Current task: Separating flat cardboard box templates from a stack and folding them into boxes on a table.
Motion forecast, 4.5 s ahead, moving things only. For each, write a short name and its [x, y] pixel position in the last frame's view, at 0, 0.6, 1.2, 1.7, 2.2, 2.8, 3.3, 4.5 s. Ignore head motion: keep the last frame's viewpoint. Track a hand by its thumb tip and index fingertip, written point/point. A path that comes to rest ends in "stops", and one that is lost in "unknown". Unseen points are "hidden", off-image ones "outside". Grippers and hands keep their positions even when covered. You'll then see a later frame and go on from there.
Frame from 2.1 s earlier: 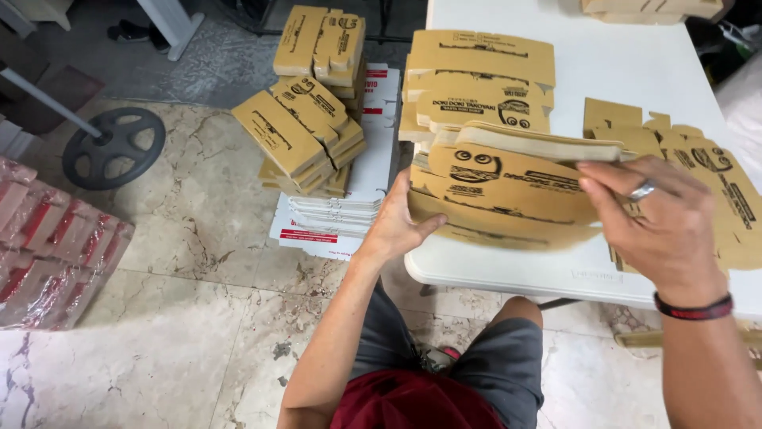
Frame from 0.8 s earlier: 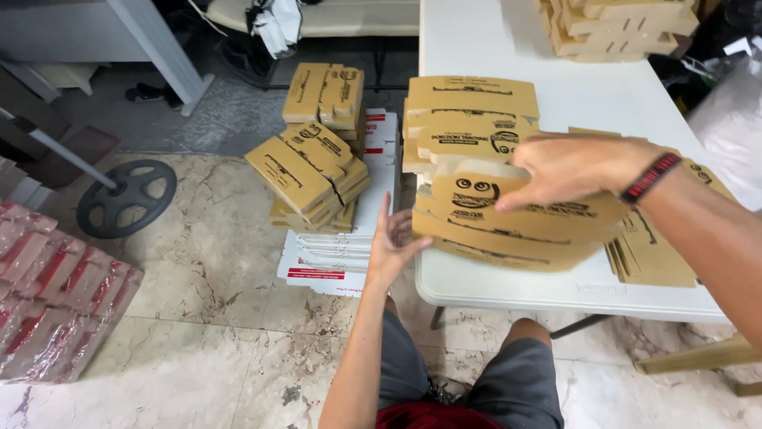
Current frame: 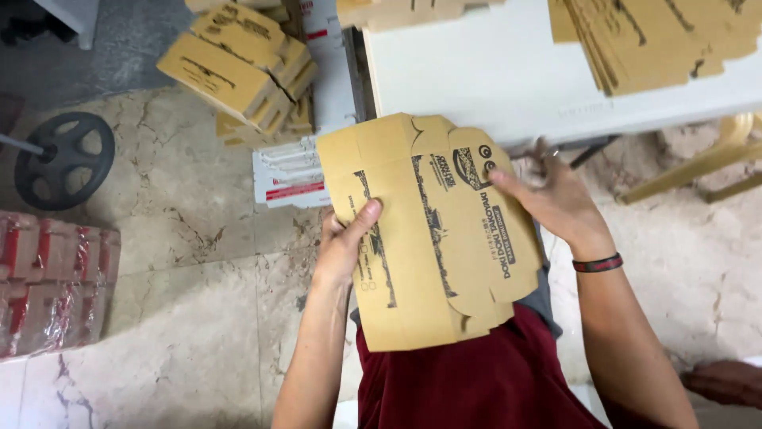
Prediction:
thick stack of brown box templates: [426, 229] [415, 238] [416, 266] [415, 259] [396, 261] [411, 254] [402, 271] [402, 257]
left hand: [376, 204]/[369, 212] [358, 233]/[351, 220] [355, 251]/[357, 238] [356, 193]/[369, 210] [335, 190]/[338, 233] [313, 212]/[328, 246] [297, 224]/[320, 262] [306, 217]/[320, 254]
right hand: [496, 171]/[529, 152] [578, 151]/[539, 120] [390, 220]/[426, 222] [372, 234]/[410, 221] [359, 236]/[383, 216] [478, 267]/[451, 242] [467, 277]/[444, 264] [468, 286]/[435, 247]

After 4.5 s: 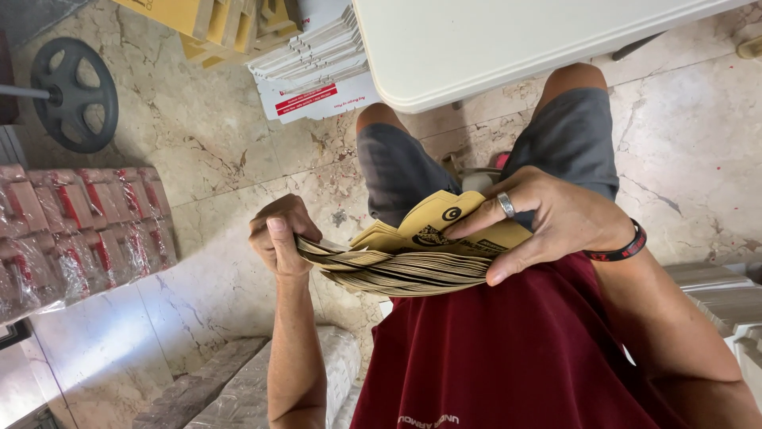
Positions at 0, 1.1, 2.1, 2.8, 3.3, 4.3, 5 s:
right hand: [494, 289]/[449, 236] [517, 270]/[444, 228] [497, 219]/[497, 245] [473, 291]/[441, 225] [471, 279]/[442, 225] [464, 280]/[431, 227] [463, 297]/[429, 216]

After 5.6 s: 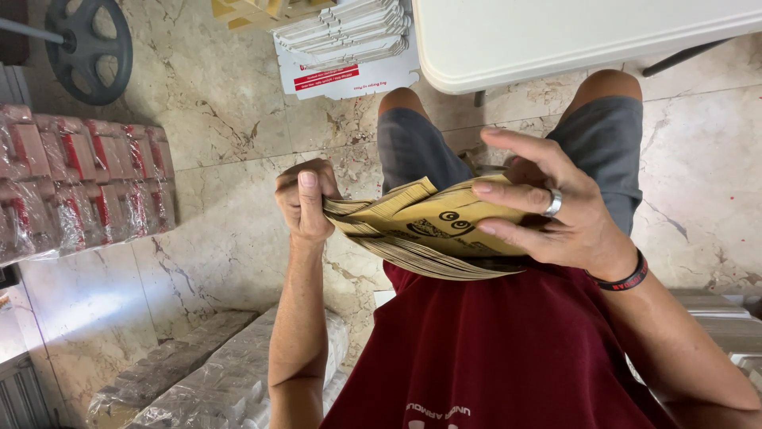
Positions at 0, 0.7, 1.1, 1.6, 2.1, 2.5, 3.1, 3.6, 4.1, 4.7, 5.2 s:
thick stack of brown box templates: [429, 230] [432, 216] [433, 216] [435, 215] [434, 220] [446, 216] [448, 216] [471, 210] [498, 213] [556, 181] [551, 164]
left hand: [309, 171]/[331, 207] [312, 171]/[328, 206] [312, 171]/[328, 206] [313, 171]/[328, 206] [323, 168]/[335, 206] [332, 164]/[342, 202] [341, 163]/[350, 201] [366, 156]/[367, 194] [399, 151]/[395, 188] [483, 98]/[446, 151] [475, 94]/[441, 142]
right hand: [477, 224]/[479, 188] [469, 271]/[454, 189] [473, 261]/[456, 190] [472, 261]/[457, 192] [494, 220]/[451, 198] [477, 271]/[464, 197] [486, 203]/[461, 192] [498, 275]/[490, 192] [516, 198]/[519, 188] [568, 249]/[573, 164] [568, 225]/[563, 157]

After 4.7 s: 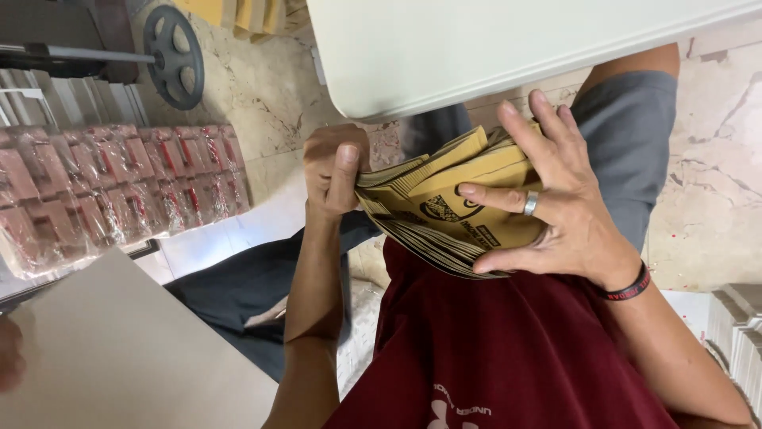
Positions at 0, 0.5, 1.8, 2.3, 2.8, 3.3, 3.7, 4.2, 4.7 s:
thick stack of brown box templates: [446, 209] [446, 190] [346, 233] [347, 232] [353, 233] [362, 231] [365, 220] [383, 215] [391, 222]
thin batch of brown box templates: hidden hidden hidden hidden hidden hidden hidden [357, 277] outside
left hand: [349, 144]/[349, 182] [347, 139]/[349, 172] [268, 194]/[297, 212] [273, 190]/[298, 211] [274, 191]/[298, 211] [282, 185]/[312, 205] [291, 204]/[320, 194] [333, 198]/[349, 175] [353, 205]/[361, 162]
right hand: [469, 270]/[465, 191] [470, 247]/[461, 181] [374, 255]/[357, 223] [368, 293]/[357, 220] [373, 278]/[360, 220] [388, 249]/[361, 234] [377, 246]/[361, 238] [393, 288]/[384, 267] outside

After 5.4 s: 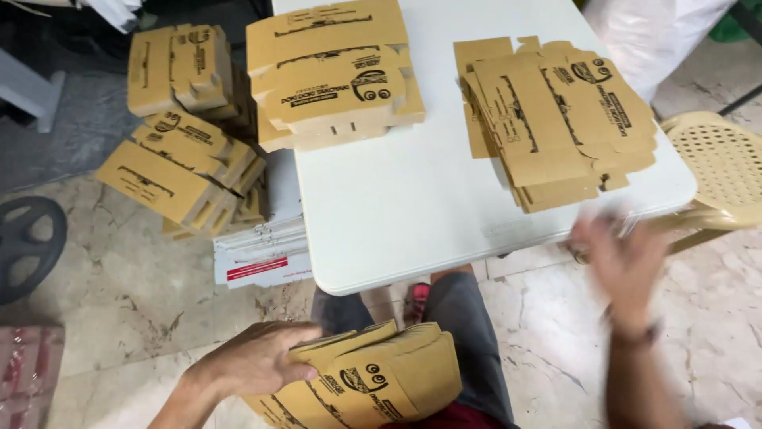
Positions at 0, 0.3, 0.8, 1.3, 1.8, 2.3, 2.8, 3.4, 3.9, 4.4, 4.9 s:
thick stack of brown box templates: [363, 381] [347, 366] [367, 281] [380, 164] [391, 166] [396, 161] outside [333, 61] [338, 60] [347, 59] [333, 62]
left hand: [317, 374]/[323, 331] [312, 358]/[304, 312] [278, 308]/[263, 285] [338, 213]/[314, 186] [343, 225]/[291, 185] [333, 233]/[299, 201] [262, 52]/[237, 12] [285, 95]/[275, 101] outside outside/[327, 2] [494, 74]/[504, 40]
right hand: [598, 208]/[576, 219] [439, 385]/[423, 361] [448, 314]/[456, 271] [424, 169]/[427, 104] [452, 172]/[477, 134] [489, 180]/[494, 156] outside [412, 54]/[421, 69] [358, 155]/[366, 160] [342, 126]/[350, 134] [602, 106]/[629, 98]

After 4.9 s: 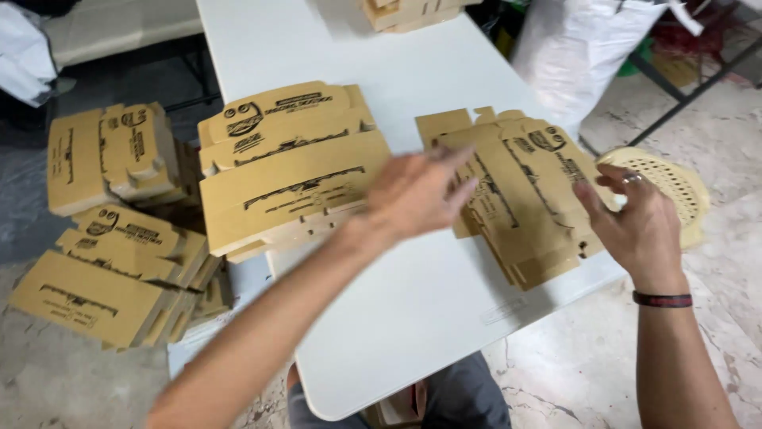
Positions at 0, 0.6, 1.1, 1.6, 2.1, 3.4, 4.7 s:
loose pile of brown box templates: [518, 197] [537, 214] [586, 298] [547, 304] [422, 252] [443, 307] outside
left hand: [471, 171]/[473, 135] [524, 140]/[479, 131] [534, 261]/[501, 231] [439, 334]/[437, 271] [350, 308]/[330, 268] [356, 316]/[336, 296] outside
right hand: [573, 190]/[592, 177] [642, 313]/[640, 301] [619, 338]/[605, 319] [608, 351]/[604, 294] [481, 265]/[493, 222] [394, 312]/[454, 271] [439, 424]/[427, 407]

